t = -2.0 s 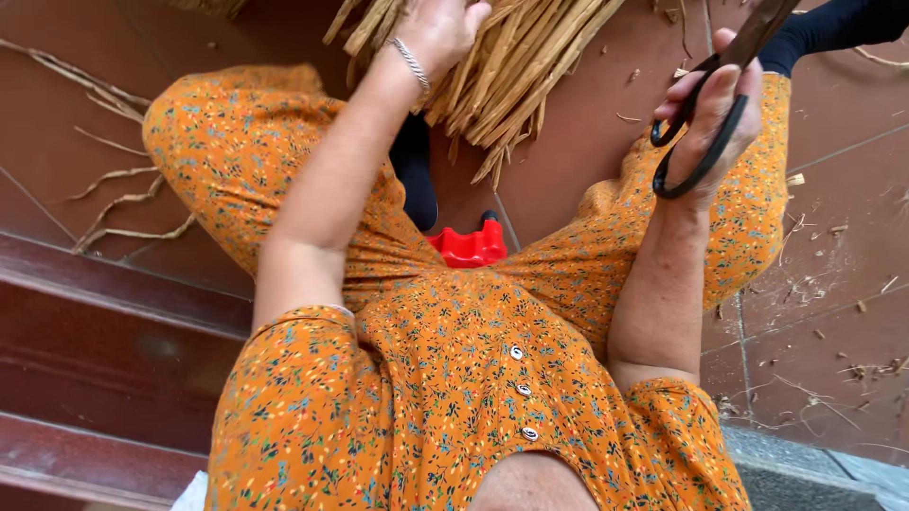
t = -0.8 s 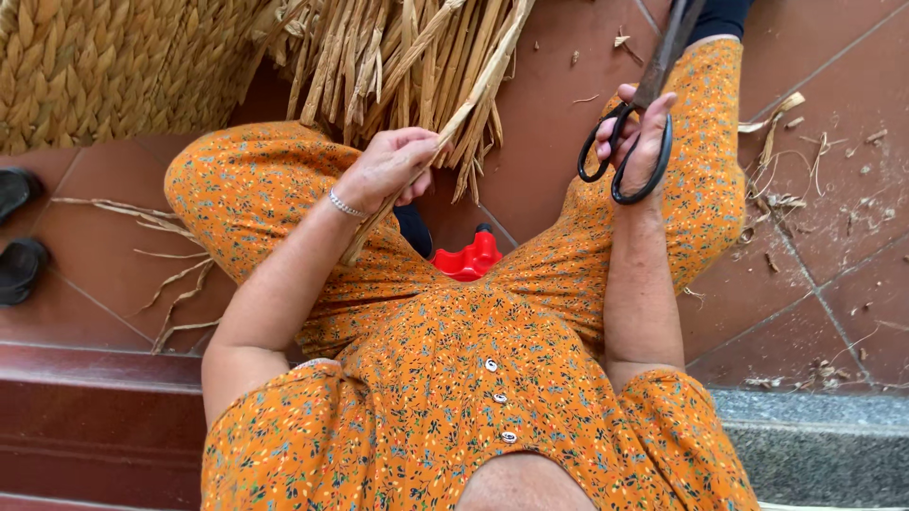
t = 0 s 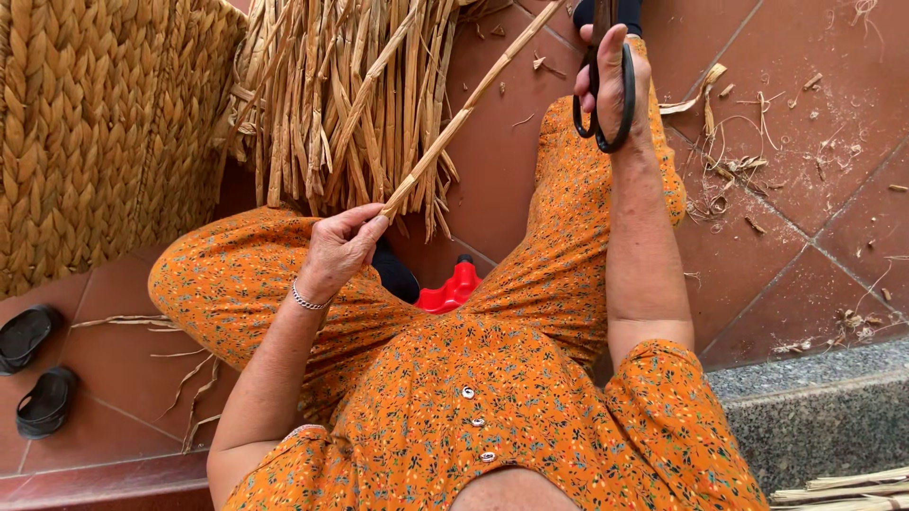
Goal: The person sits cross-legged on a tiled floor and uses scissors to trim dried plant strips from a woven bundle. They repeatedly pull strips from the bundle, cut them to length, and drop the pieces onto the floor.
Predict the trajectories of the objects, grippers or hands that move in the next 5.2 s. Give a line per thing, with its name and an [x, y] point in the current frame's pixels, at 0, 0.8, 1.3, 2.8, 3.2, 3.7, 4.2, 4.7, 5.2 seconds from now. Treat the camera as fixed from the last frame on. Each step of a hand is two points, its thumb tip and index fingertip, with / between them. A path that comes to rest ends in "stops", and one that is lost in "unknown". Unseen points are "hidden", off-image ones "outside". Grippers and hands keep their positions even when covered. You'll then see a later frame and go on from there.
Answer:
large black-handled scissors: [605, 43] [608, 69] [575, 75] [470, 129] [503, 138] [455, 126] [422, 22] [523, 54] [530, 74]
small bunch of dried plant strips: [452, 128] [291, 88] hidden [422, 134] [334, 111] [308, 152] [296, 169] [266, 166] [342, 121]
left hand: [381, 221]/[386, 208] [309, 71]/[314, 86] unknown
right hand: [620, 34]/[583, 36] [641, 55]/[593, 68] [596, 69]/[554, 81] [437, 164]/[447, 125] [488, 149]/[479, 137] [487, 106]/[436, 127] outside/[406, 40] [537, 40]/[505, 67] [545, 60]/[512, 86]

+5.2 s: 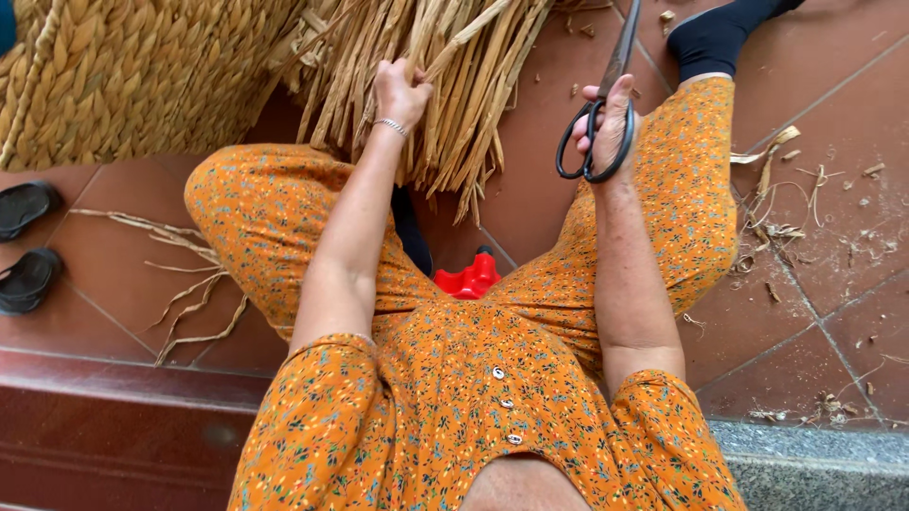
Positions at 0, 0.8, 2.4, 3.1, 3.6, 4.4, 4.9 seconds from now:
large black-handled scissors: [609, 88] [620, 81] [541, 160] [542, 159] [545, 155] stops
small bunch of dried plant strips: [403, 78] [423, 111] [450, 56] [455, 55] [458, 59] [456, 63] [472, 61]
left hand: [429, 84]/[419, 76] [456, 146]/[451, 132] outside outside/[429, 1] outside [480, 21]/[476, 30] [514, 61]/[513, 56]
right hand: [631, 79]/[586, 94] [641, 86]/[603, 68] [544, 187]/[534, 151] [552, 185]/[530, 152] [550, 185]/[533, 154] [539, 183]/[539, 156] [549, 186]/[536, 156]

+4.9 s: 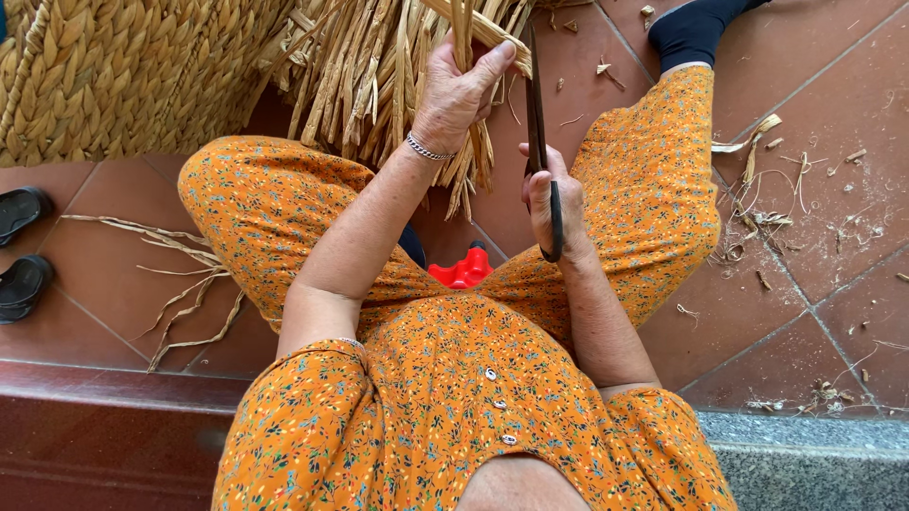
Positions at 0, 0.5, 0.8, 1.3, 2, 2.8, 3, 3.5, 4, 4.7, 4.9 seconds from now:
large black-handled scissors: [538, 142] [549, 138] [579, 139] [576, 138] [577, 136] [570, 146] [550, 145] [554, 148] [557, 146] [568, 129] [577, 120]
small bunch of dried plant strips: [463, 50] [463, 55] [405, 63] [381, 104] [402, 97] [453, 85] [465, 71] [476, 57] [475, 53] [372, 90] [358, 109]
left hand: [505, 49]/[503, 45] [507, 56]/[507, 59] [415, 51]/[414, 41] [400, 81]/[395, 97] [410, 59]/[413, 70] [463, 44]/[458, 58] [454, 10]/[452, 27] [458, 0]/[461, 12] outside/[459, 8] [392, 44]/[406, 52] [383, 82]/[395, 83]
right hand: [541, 173]/[526, 146] [545, 171]/[535, 146] [589, 157]/[556, 144] [591, 144]/[559, 143] [590, 145]/[560, 144] [581, 153]/[552, 148] [568, 165]/[540, 147] [556, 173]/[551, 143] [558, 167]/[544, 163] [595, 138]/[548, 135] [612, 126]/[555, 120]

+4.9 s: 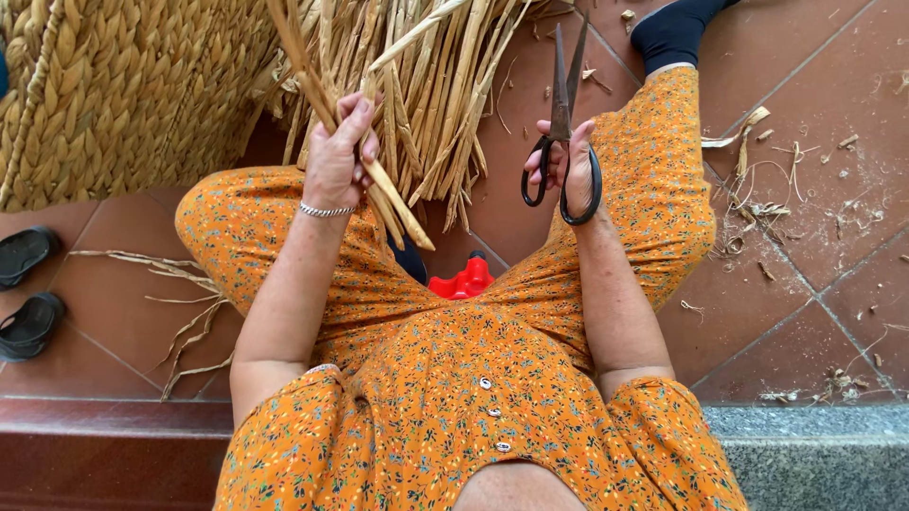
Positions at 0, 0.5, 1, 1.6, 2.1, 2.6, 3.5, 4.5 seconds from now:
large black-handled scissors: [561, 122] [620, 103] [649, 113] [627, 120] [547, 159] [546, 166] [543, 168] [569, 145]
small bunch of dried plant strips: [341, 131] [341, 147] [328, 118] [377, 107] [418, 98] [445, 90] [442, 94] [435, 101]
left hand: [362, 102]/[375, 102] [374, 138]/[386, 137] [321, 67]/[335, 72] [393, 100]/[383, 96] [417, 43]/[420, 53] [439, 35]/[446, 38] [430, 40]/[442, 44] [430, 56]/[445, 57]
right hand: [595, 125]/[541, 123] [657, 104]/[593, 98] [683, 116]/[620, 115] [657, 118]/[603, 124] [571, 176]/[532, 163] [562, 190]/[534, 167] [553, 188]/[537, 163] [540, 156]/[546, 144]

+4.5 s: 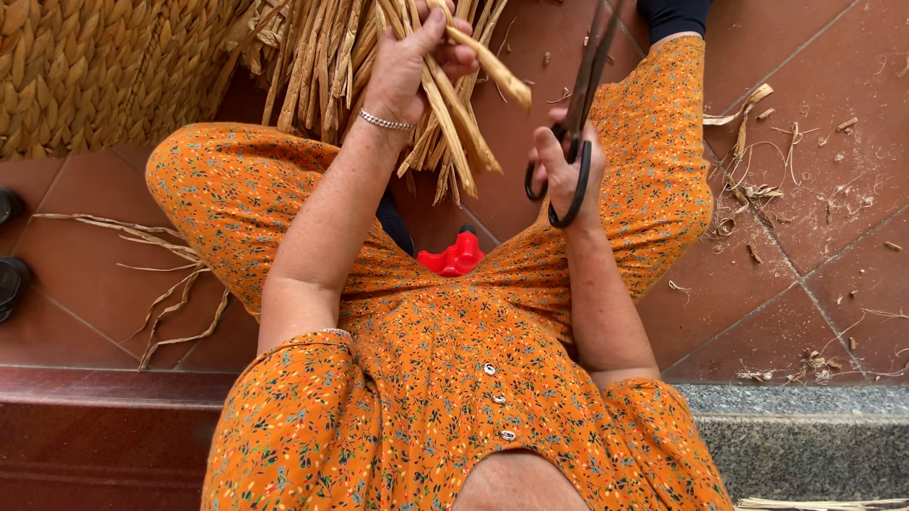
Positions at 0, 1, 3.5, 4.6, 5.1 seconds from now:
large black-handled scissors: [574, 122] [509, 105] [559, 22] [537, 38] [535, 31]
small bunch of dried plant strips: [435, 64] [268, 140] [284, 253] [236, 261] [236, 261]
left hand: [432, 12]/[448, 14] [292, 99]/[318, 90] [244, 243]/[250, 249] [365, 244]/[365, 250] [267, 171]/[270, 177]
right hand: [544, 131]/[549, 119] [542, 114]/[490, 113] [553, 7]/[549, 36] [538, 35]/[533, 57] [531, 26]/[527, 51]

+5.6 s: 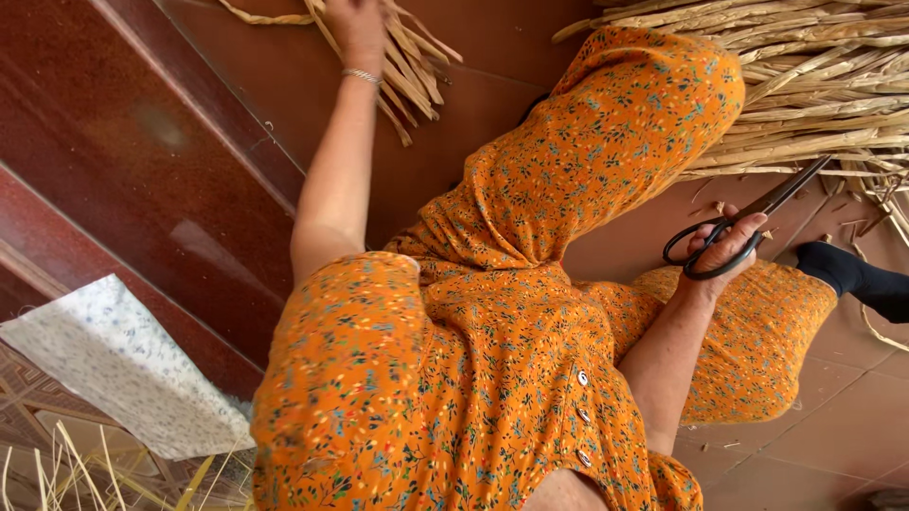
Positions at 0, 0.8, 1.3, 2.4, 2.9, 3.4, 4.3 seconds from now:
large black-handled scissors: [747, 216] [724, 233] [759, 256] [751, 299] [750, 309] [744, 295] [723, 276]
small bunch of dried plant strips: [395, 54] outside stops
single dried plant strip: hidden hidden hidden [762, 238] [741, 164] [763, 200] [805, 187]
right hand: [763, 215]/[724, 211] [740, 240]/[703, 222] [764, 277]/[736, 240] [763, 329]/[738, 270] [759, 324]/[738, 279] [711, 280]/[739, 270] [725, 307]/[702, 254]

